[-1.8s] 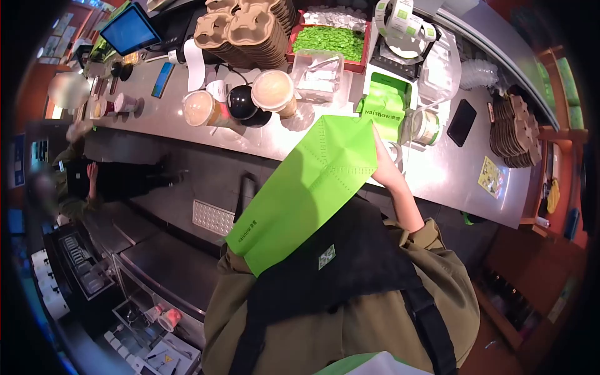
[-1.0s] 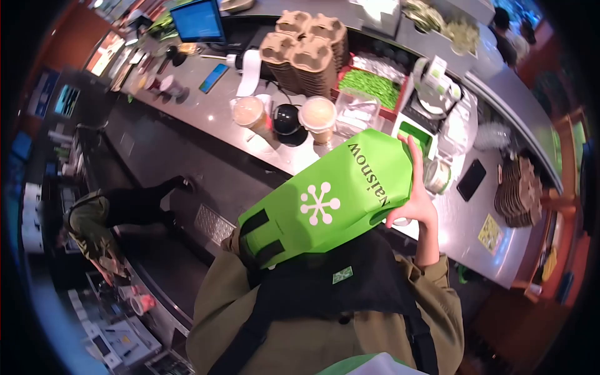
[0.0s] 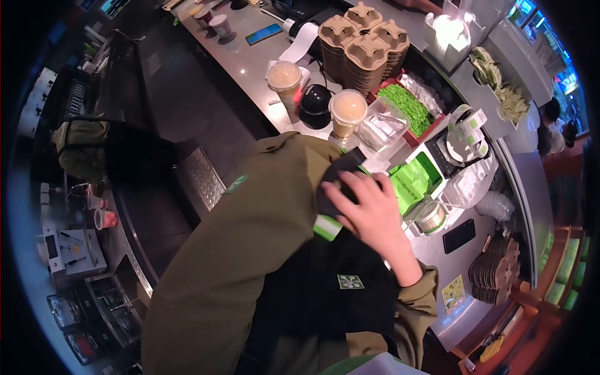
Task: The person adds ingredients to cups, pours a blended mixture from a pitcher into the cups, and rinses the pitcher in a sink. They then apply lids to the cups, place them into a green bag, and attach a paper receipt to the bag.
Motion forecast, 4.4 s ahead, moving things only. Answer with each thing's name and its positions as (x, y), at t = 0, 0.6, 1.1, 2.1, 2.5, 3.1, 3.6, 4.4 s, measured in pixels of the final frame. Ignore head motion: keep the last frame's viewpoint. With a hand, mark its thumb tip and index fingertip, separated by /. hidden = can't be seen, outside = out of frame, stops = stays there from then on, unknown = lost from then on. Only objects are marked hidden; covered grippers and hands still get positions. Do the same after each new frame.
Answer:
green insulated bag with black handles: (339, 202) (374, 176) (372, 156) (382, 173) (361, 163) (399, 115) (395, 159) (370, 165)
lidded cup of orange drink: (286, 86) (286, 86) (286, 86) (368, 104) (359, 99) (390, 160) (408, 138) (354, 176)
left hand: (367, 209)/(366, 201) (379, 173)/(372, 159) (313, 71)/(320, 52) (372, 78)/(385, 41) (356, 74)/(376, 48) (371, 153)/(417, 156) (411, 147)/(422, 119) (355, 187)/(378, 169)
right hand: (339, 213)/(335, 188) (407, 191)/(408, 190) (404, 183)/(403, 182) (412, 157)/(404, 138) (405, 178)/(403, 143) (400, 174)/(413, 131) (385, 169)/(423, 151) (391, 211)/(390, 202)

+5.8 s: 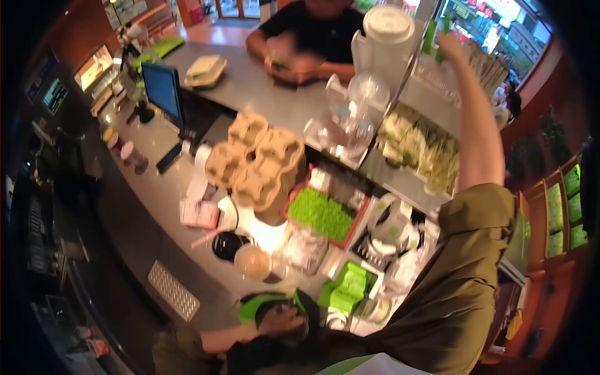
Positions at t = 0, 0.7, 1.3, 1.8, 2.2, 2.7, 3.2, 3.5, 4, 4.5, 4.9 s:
green insulated bag with black handles: (274, 314) (274, 326) (285, 328) (280, 331) (273, 325) (274, 325) (288, 307) (283, 311) (285, 315) (283, 314) (279, 319)
green wrapped straw: (431, 36) outside hidden hidden hidden hidden hidden hidden hidden hidden hidden
left hand: (295, 323)/(295, 314) (241, 360)/(246, 350) (284, 322)/(290, 321) (285, 322)/(285, 314) (272, 275)/(286, 264) (304, 254)/(310, 241) (260, 347)/(255, 329) (254, 322)/(256, 317) (255, 328)/(250, 322) (254, 318)/(249, 309) (248, 325)/(260, 328)
right hand: (432, 31)/(440, 38) outside (292, 311)/(285, 304) (289, 324)/(281, 315) (299, 327)/(292, 320) (307, 348)/(322, 317) (292, 341)/(293, 322) (301, 335)/(299, 325) (298, 333)/(299, 330) (289, 329)/(306, 318) (298, 334)/(287, 330)

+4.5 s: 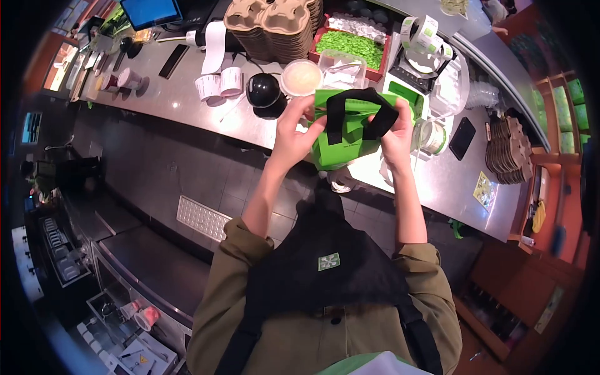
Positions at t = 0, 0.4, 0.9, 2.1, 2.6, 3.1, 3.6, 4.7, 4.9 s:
green insulated bag with black handles: (349, 129) (346, 137) (354, 126) (373, 122) stops
printed paper receipt: (232, 82) (232, 82) (232, 82) (225, 80) (237, 62) (211, 107) (203, 120) (472, 97) (462, 106)
curled paper receipt: (208, 86) (208, 86) (208, 86) (209, 86) (199, 80) (191, 83) stops
white and green seal sticker: hidden hidden hidden hidden hidden hidden hidden (486, 96) (473, 100)
left hand: (324, 120)/(319, 98) (319, 129)/(339, 120) (376, 116)/(370, 111) (201, 84)/(209, 72) (196, 76)/(197, 65) (207, 92)/(207, 87) (214, 140)/(220, 128) (488, 75)/(484, 71) (468, 75)/(458, 72)
right hand: (370, 120)/(385, 98) (380, 130)/(370, 120) (396, 123)/(395, 114) (222, 54)/(219, 56) (226, 35)/(226, 35) (243, 98)/(239, 90) (363, 190)/(359, 165) (488, 72)/(476, 77) (474, 84)/(474, 90)

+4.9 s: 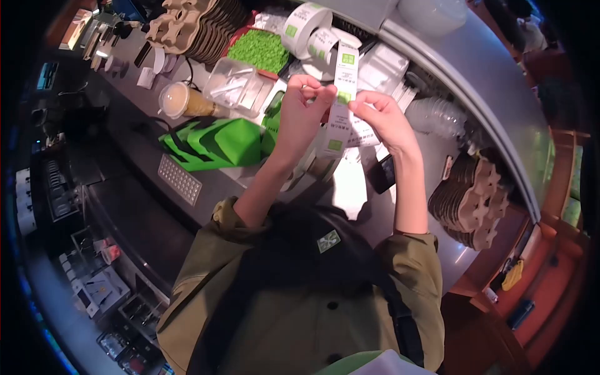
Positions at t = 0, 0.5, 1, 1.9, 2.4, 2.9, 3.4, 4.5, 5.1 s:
printed paper receipt: (364, 131) (344, 157) (348, 142) (293, 309) (226, 290) (178, 205) (180, 197) (197, 192) (193, 197)
white and green seal sticker: (337, 129) (320, 151) (314, 234) (314, 285) (250, 256) (183, 165) (181, 163) (192, 154) (188, 161)
left hand: (334, 90)/(322, 86) (321, 138)/(318, 130) (304, 249)/(305, 255) (318, 277)/(322, 261) (240, 243)/(239, 234) (177, 153)/(169, 153) (184, 156)/(172, 138) (194, 150)/(181, 137) (194, 150)/(184, 141)
right hand: (350, 105)/(351, 113) (339, 128)/(333, 131) (351, 127)/(345, 124) (325, 296)/(344, 289) (258, 281)/(242, 269) (191, 190)/(185, 175) (215, 129)/(222, 119) (192, 143)/(194, 131) (178, 131)/(177, 129)

